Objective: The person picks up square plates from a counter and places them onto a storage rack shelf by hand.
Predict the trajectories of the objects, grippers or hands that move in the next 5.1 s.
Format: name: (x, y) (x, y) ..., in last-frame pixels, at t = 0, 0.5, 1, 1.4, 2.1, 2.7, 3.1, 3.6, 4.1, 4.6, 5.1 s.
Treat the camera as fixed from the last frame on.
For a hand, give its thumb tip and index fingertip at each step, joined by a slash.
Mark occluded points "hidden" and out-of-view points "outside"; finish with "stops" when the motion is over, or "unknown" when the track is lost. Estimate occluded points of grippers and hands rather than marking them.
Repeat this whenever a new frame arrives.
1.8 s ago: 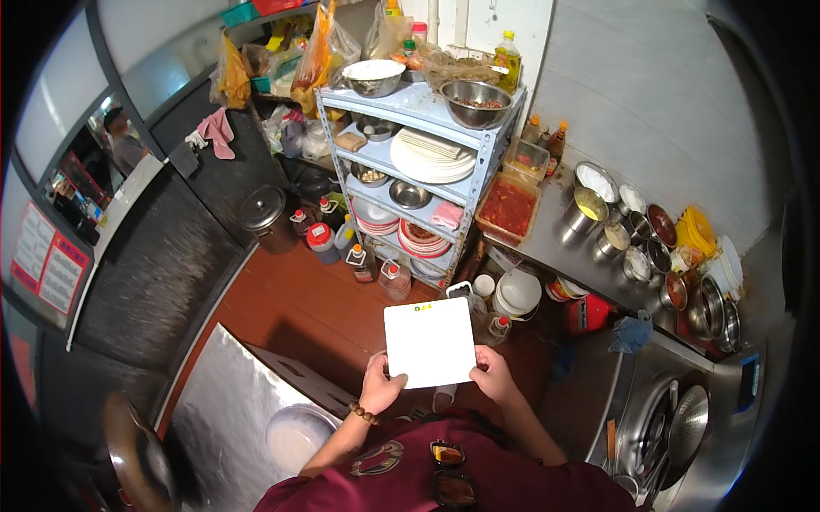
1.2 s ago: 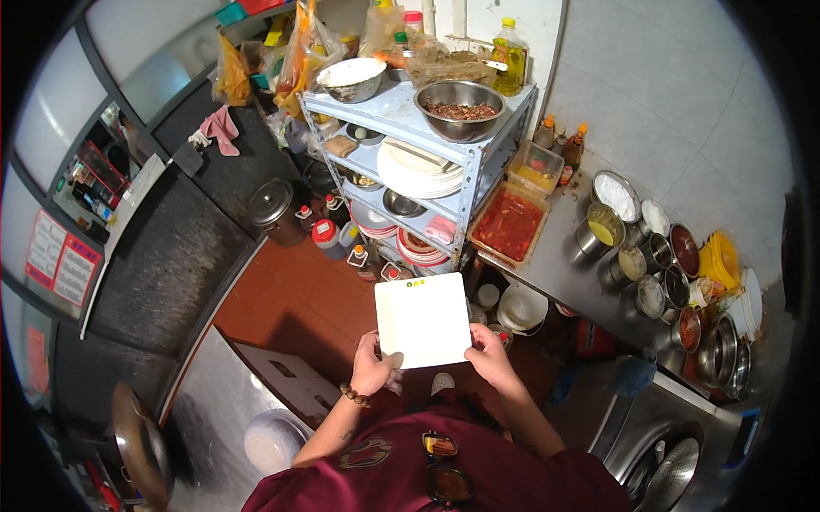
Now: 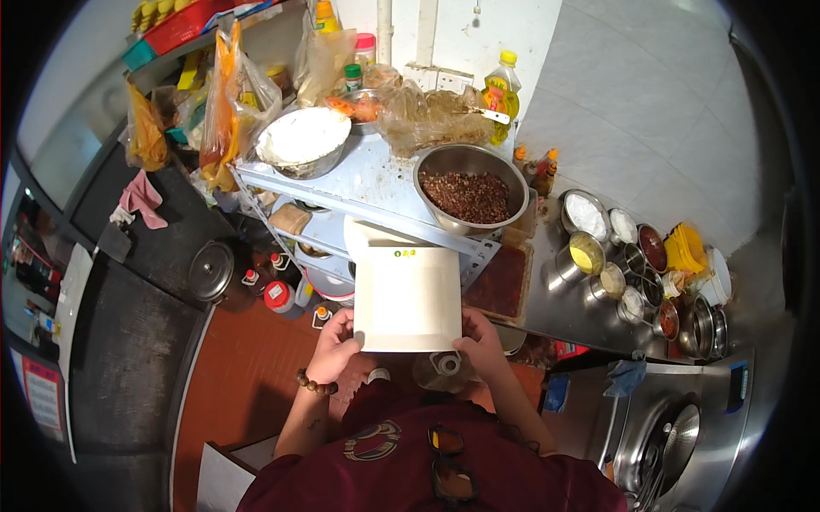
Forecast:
white square plate: (407, 298) (400, 260) (396, 236) (396, 236) (396, 236) (396, 236) (396, 236) (396, 236) hidden hidden hidden
left hand: (363, 338)/(366, 321) (350, 284)/(360, 267) (353, 272)/(361, 247) (346, 291)/(351, 267) (366, 396)/(357, 376) (371, 502)/(358, 491) outside outside outside outside outside
right hand: (456, 342)/(450, 314) (444, 304)/(441, 279) (438, 290)/(441, 266) (425, 299)/(421, 281) (438, 346)/(426, 334) (403, 419)/(395, 418) (370, 510)/(370, 511) outside outside outside outside

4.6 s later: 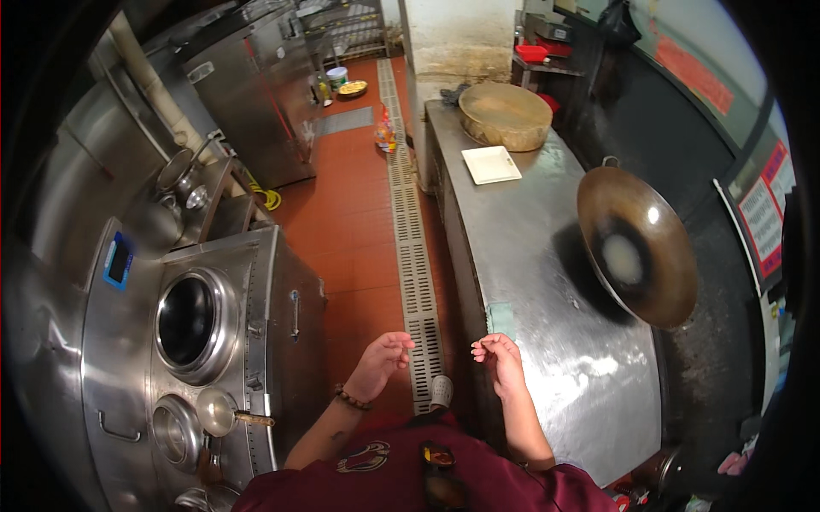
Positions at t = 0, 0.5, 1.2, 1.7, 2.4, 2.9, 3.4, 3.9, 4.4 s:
left hand: (395, 351)/(405, 340) (372, 334)/(379, 326) (342, 255)/(347, 251) (329, 246)/(333, 242) (339, 220)/(343, 217) (395, 184)/(401, 183) (443, 181)/(448, 183) (466, 172)/(470, 173) (471, 172)/(474, 170)
right hand: (486, 344)/(482, 342) (451, 311)/(448, 311) (410, 246)/(406, 246) (390, 230)/(387, 231) (402, 207)/(400, 208) (459, 200)/(457, 199) (494, 222)/(492, 221) (492, 213)/(491, 215) (490, 209)/(496, 217)

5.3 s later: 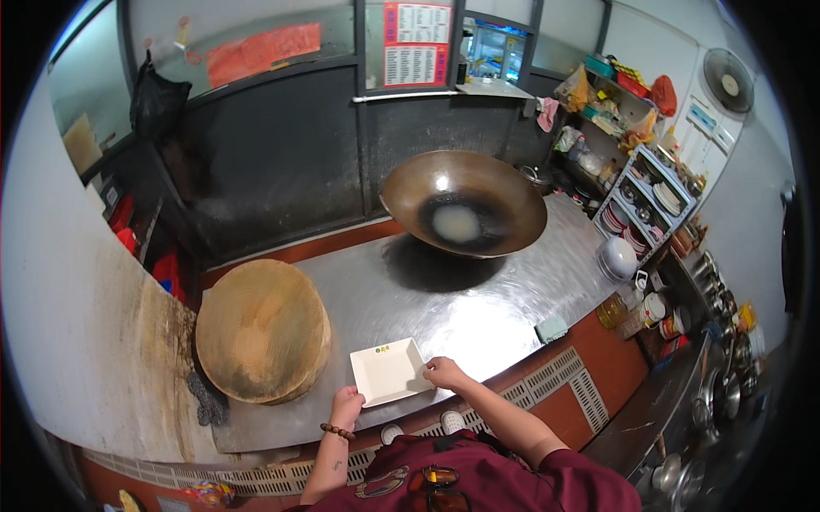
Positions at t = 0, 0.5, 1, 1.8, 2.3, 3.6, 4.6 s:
white square plate: (391, 371) (431, 376) (538, 379) (619, 384) (641, 379) (664, 319) (678, 297)
left hand: (364, 399)/(365, 390) (398, 400)/(394, 391) (496, 397)/(494, 388) (584, 391)/(578, 382) (609, 379)/(608, 369) (642, 325)/(639, 317) (660, 304)/(657, 297)
right hand: (423, 374)/(426, 369) (464, 385)/(464, 383) (553, 398)/(547, 394) (618, 411)/(617, 405) (630, 410)/(633, 404) (659, 349)/(662, 340) (676, 323)/(677, 316)

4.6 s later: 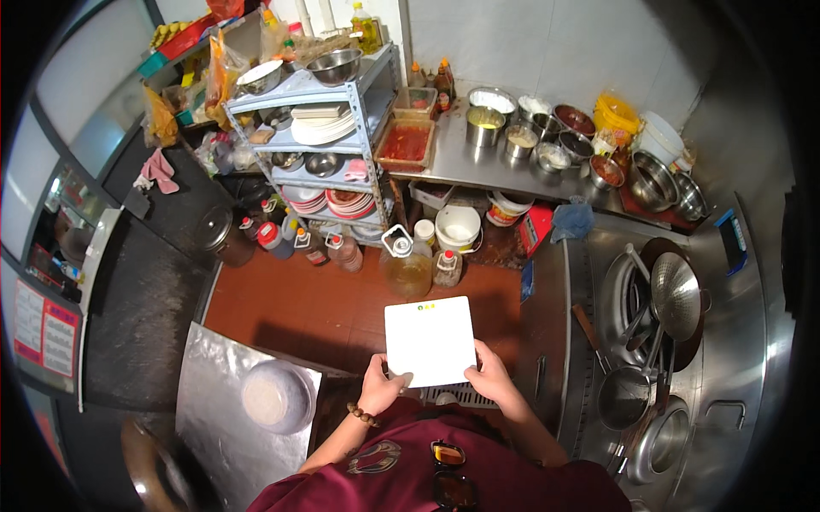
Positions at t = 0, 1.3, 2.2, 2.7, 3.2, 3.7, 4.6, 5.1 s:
white square plate: (430, 342) (341, 269) (324, 180) (315, 149) (320, 138) (325, 127) stops
left hand: (404, 377)/(393, 362) (325, 304)/(317, 296) (298, 211)/(295, 196) (280, 169)/(284, 157) (282, 153)/(290, 141) (286, 135)/(297, 128) (316, 160)/(327, 156) (373, 182)/(388, 181)
right hand: (467, 368)/(464, 344) (375, 272)/(361, 256) (359, 181)/(348, 164) (336, 156)/(337, 143) (331, 146)/(338, 130) (334, 133)/(342, 122) (353, 164)/(358, 159) (416, 221)/(424, 211)

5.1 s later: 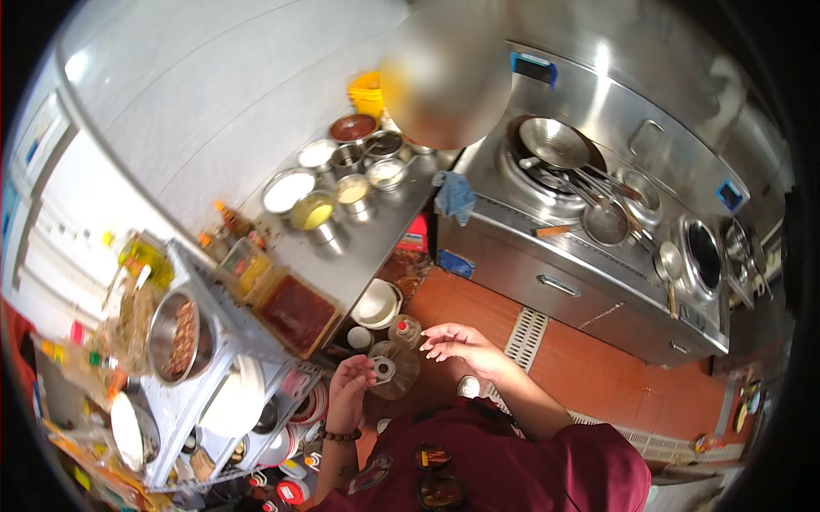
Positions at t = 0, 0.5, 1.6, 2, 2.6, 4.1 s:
left hand: (363, 377)/(364, 359) (485, 315)/(489, 301) (581, 276)/(588, 280) (595, 293)/(600, 300) (634, 331)/(638, 336) (711, 379)/(711, 384)
right hand: (441, 348)/(427, 335) (548, 323)/(540, 310) (608, 316)/(609, 310) (609, 352)/(613, 349) (638, 399)/(638, 395) (691, 450)/(686, 452)

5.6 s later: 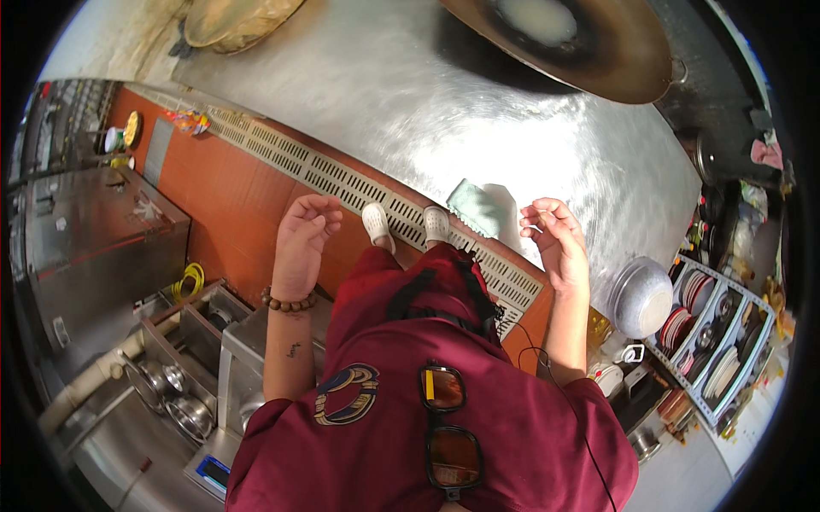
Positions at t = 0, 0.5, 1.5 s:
left hand: (320, 218)/(323, 202) (304, 140)/(313, 129) (358, 4)/(364, 1)
right hand: (547, 217)/(536, 205) (545, 235)/(540, 230) (664, 182)/(655, 180)

